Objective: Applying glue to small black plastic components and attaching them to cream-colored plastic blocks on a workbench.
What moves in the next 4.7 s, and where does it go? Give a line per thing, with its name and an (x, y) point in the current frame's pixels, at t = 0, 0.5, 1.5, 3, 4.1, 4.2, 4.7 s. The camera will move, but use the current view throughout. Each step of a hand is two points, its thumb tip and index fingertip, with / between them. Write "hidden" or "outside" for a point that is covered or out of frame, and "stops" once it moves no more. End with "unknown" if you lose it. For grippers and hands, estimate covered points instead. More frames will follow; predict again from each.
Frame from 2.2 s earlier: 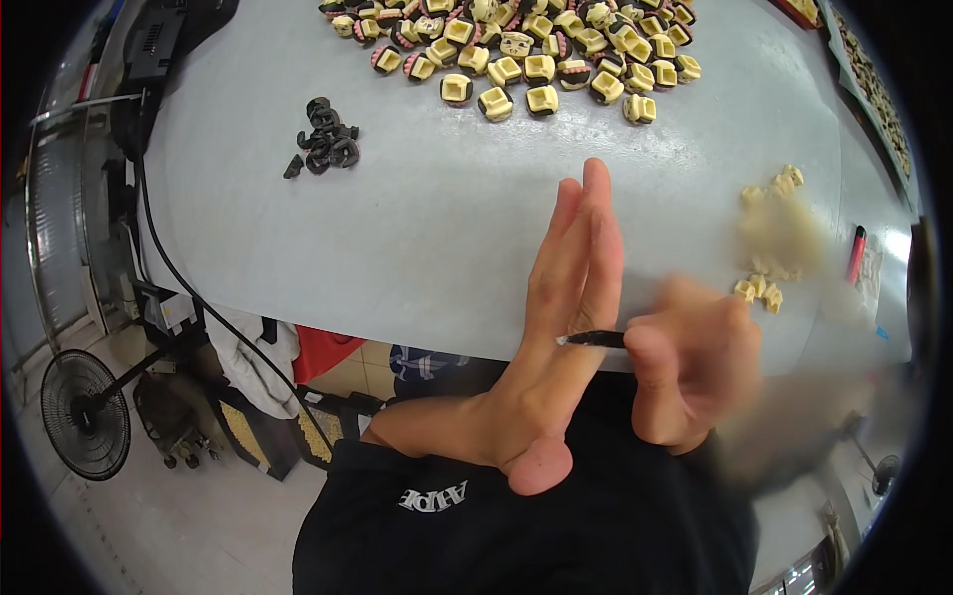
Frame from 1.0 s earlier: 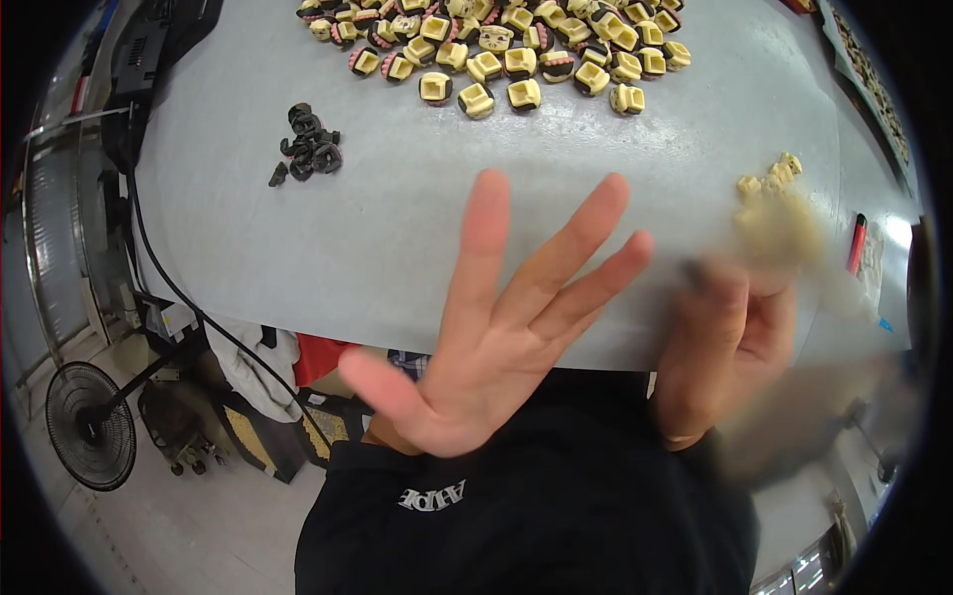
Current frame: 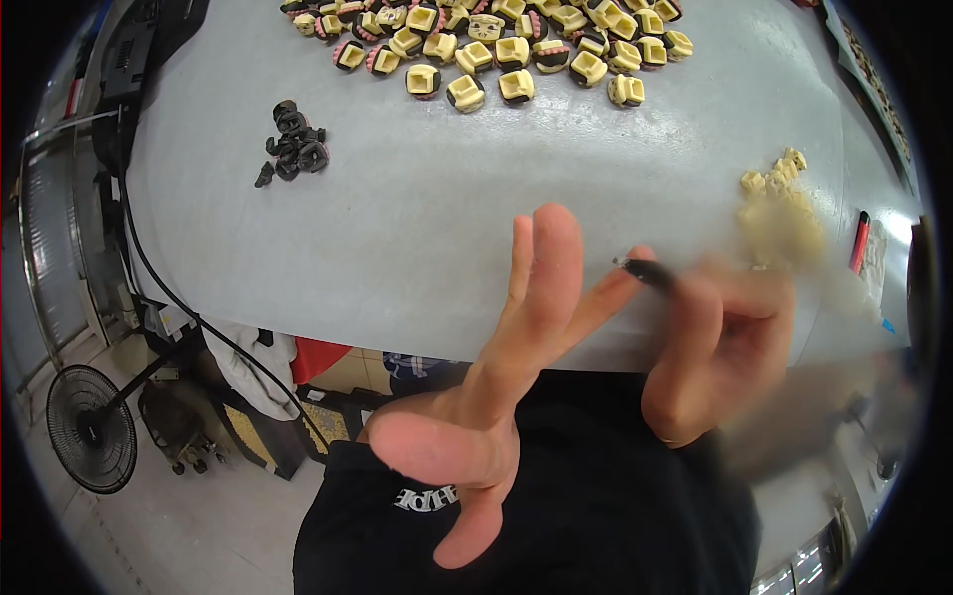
small black craft blade: (649, 274) (645, 271) hidden (651, 296) (542, 373) (549, 370) (572, 356)
left hand: (462, 581)/(335, 380) (555, 581)/(622, 483) (634, 401)/(651, 308) (634, 346)/(644, 291) (484, 352)/(451, 224) (499, 348)/(452, 222) (519, 351)/(458, 230)
right hand: (649, 279)/(689, 290) (649, 285)/(688, 296) (751, 259)/(756, 282) (663, 376)/(661, 299) (597, 380)/(618, 356) (584, 383)/(604, 361) (553, 390)/(573, 373)

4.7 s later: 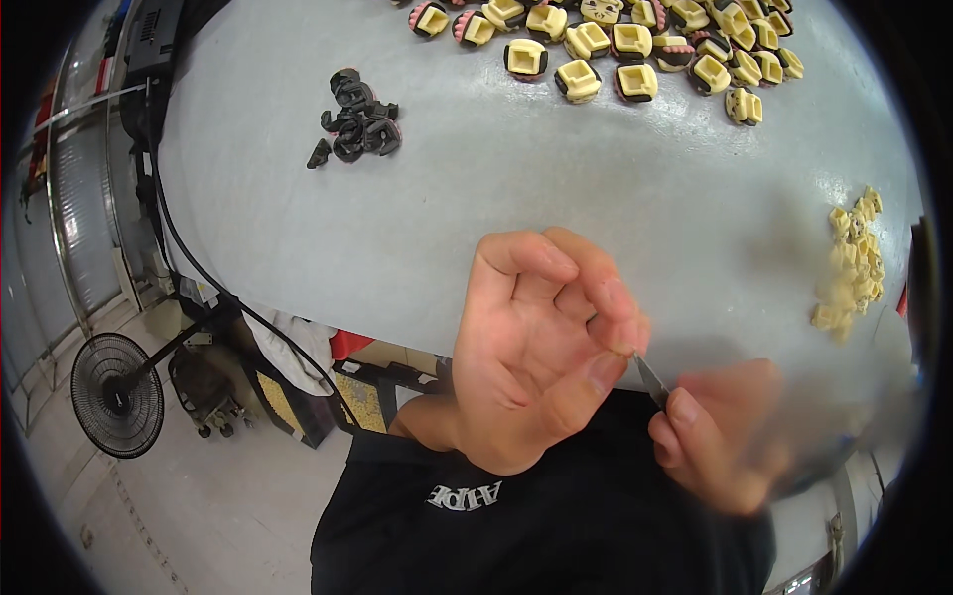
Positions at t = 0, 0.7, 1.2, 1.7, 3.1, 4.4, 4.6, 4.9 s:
small black craft blade: (655, 385) (664, 390) (672, 387) (679, 392) hidden (672, 391) stops
left hand: (605, 377)/(569, 247) (623, 385)/(542, 277) (630, 391)/(561, 267) (637, 397)/(554, 293) (630, 384)/(531, 296) (641, 373)/(555, 314) (642, 376)/(556, 318) (645, 379)/(561, 322)
right hand: (628, 416)/(657, 406) (633, 412)/(663, 405) (640, 416)/(669, 407) (644, 417)/(679, 406) unknown

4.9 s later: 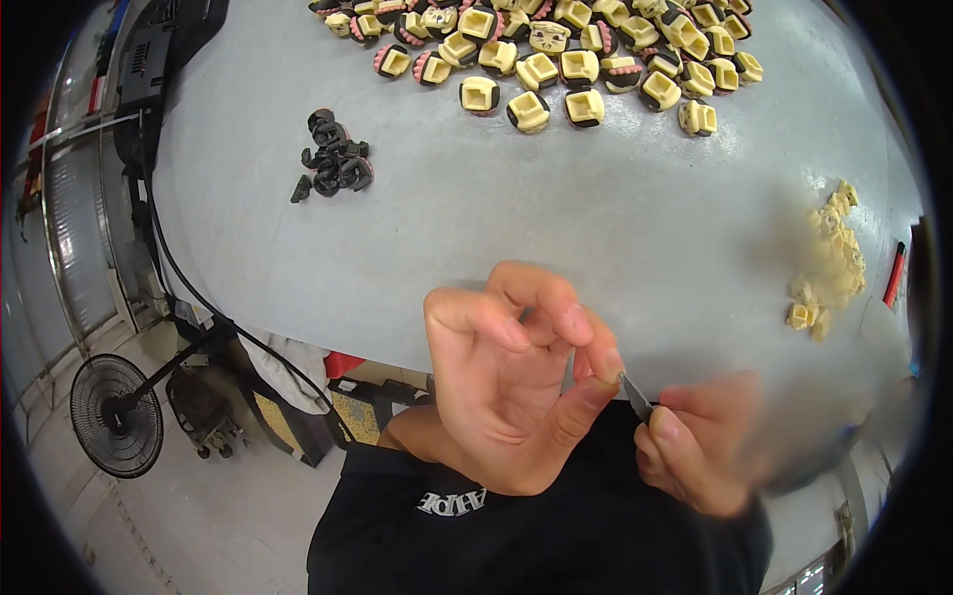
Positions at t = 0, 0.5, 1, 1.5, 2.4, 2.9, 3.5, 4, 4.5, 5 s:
small black craft blade: (639, 400) (640, 407) (639, 418) (603, 449) (619, 440) (640, 448) (614, 426) (719, 320) (729, 281) (717, 210)
left hand: (609, 387)/(516, 338) (608, 383)/(511, 364) (588, 396)/(528, 394) (647, 421)/(535, 447) (660, 428)/(537, 433) (663, 451)/(550, 441) (599, 400)/(565, 424) (545, 330)/(545, 310) (559, 294)/(550, 298) (576, 288)/(512, 298)
right hand: (613, 460)/(643, 452) (613, 443)/(644, 425) (616, 441)/(639, 435) (599, 446)/(600, 471) (609, 456)/(621, 457) (616, 464)/(642, 467) (614, 445)/(629, 443) (714, 364)/(763, 318) (736, 322)/(770, 281) (728, 290)/(767, 233)

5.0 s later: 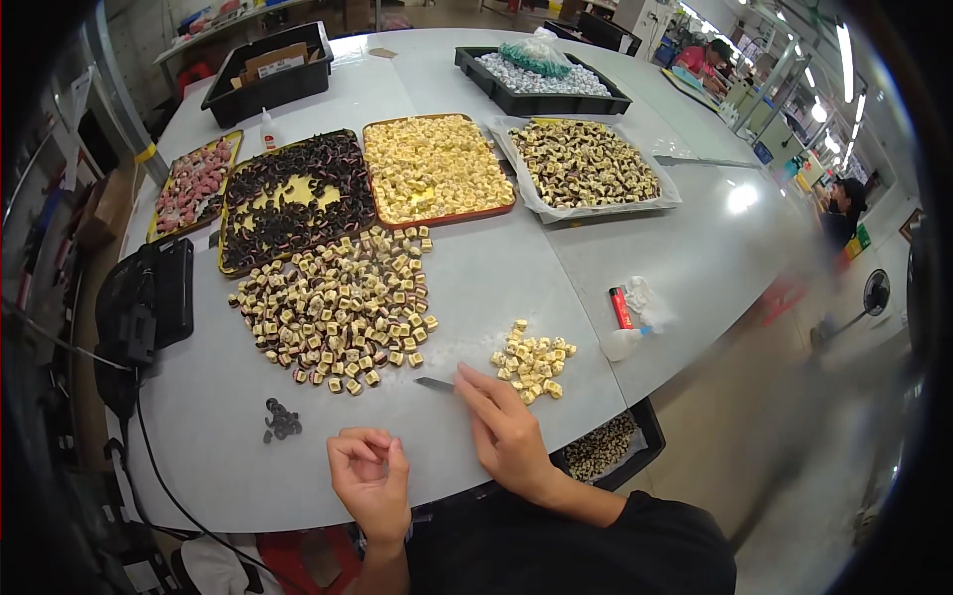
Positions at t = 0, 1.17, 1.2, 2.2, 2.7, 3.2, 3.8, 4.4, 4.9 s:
small black craft blade: (441, 385) (471, 403) (478, 404) (404, 455) (426, 412) (434, 429) (434, 426) (426, 437) (432, 435)
left hand: (399, 444)/(373, 453) (344, 437)/(383, 393) (341, 439)/(381, 392) (320, 458)/(402, 391) (324, 472)/(418, 408) (323, 474)/(418, 427) unknown
right hand: (478, 413)/(461, 379) (488, 405)/(480, 385) (491, 405)/(484, 385) (424, 447)/(421, 448) (433, 418)/(443, 421) (437, 431)/(447, 435) (436, 437)/(443, 432) (429, 437)/(439, 435) (429, 443)/(440, 438)

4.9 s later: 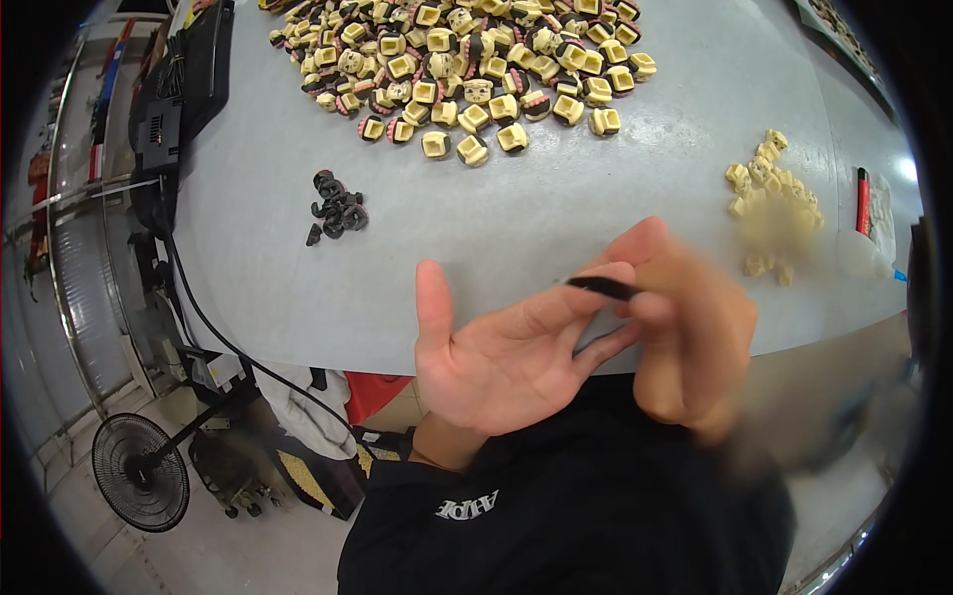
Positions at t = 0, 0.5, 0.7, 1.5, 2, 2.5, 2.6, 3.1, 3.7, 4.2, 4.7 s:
small black craft blade: (603, 287) (609, 280) (618, 276) (595, 279) (562, 296) (438, 309) (476, 305) (566, 315) (766, 500) (748, 495) (752, 460)
left hand: (414, 264)/(614, 268) (419, 269)/(625, 268) (414, 268)/(625, 271) (410, 276)/(620, 259) (440, 333)/(623, 256) (445, 344)/(485, 328) (465, 336)/(508, 315) (536, 339)/(532, 269) (693, 495)/(714, 505) (702, 466)/(678, 410) (715, 463)/(722, 449)
right hand: (592, 302)/(618, 300) (606, 285)/(626, 285) (606, 286)/(631, 285) (599, 288)/(623, 285) (576, 310)/(592, 295) (812, 340)/(668, 210) (848, 308)/(698, 174) (821, 226)/(698, 126) (869, 408)/(719, 184) (822, 451)/(742, 167) (841, 444)/(767, 190)

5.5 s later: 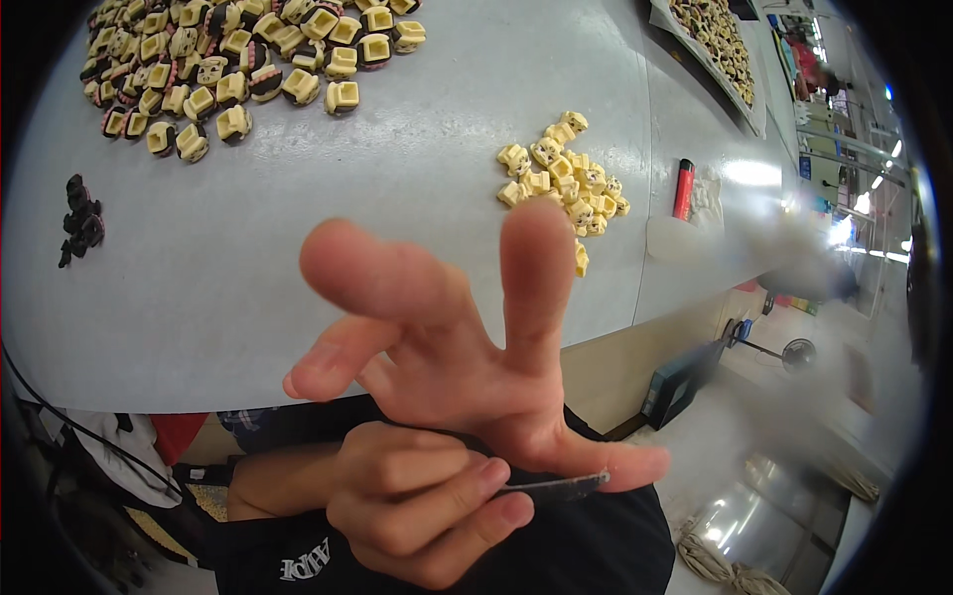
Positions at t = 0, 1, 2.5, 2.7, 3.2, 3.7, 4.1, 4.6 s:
small black craft blade: (554, 486) (552, 489) (479, 337) (543, 495) (601, 502) (600, 496) (602, 504) (597, 511)
left hand: (511, 488)/(505, 506) (505, 486)/(500, 516) (420, 342)/(412, 336) (484, 473)/(466, 475) (553, 486)/(519, 485) (514, 464)/(527, 483) (517, 473)/(538, 492) (532, 483)/(532, 496)
right hand: (634, 441)/(390, 210) (527, 562)/(408, 430) (707, 365)/(584, 338) (690, 457)/(515, 336) (675, 488)/(438, 438) (669, 542)/(454, 480) (695, 517)/(442, 489) (644, 513)/(456, 477)

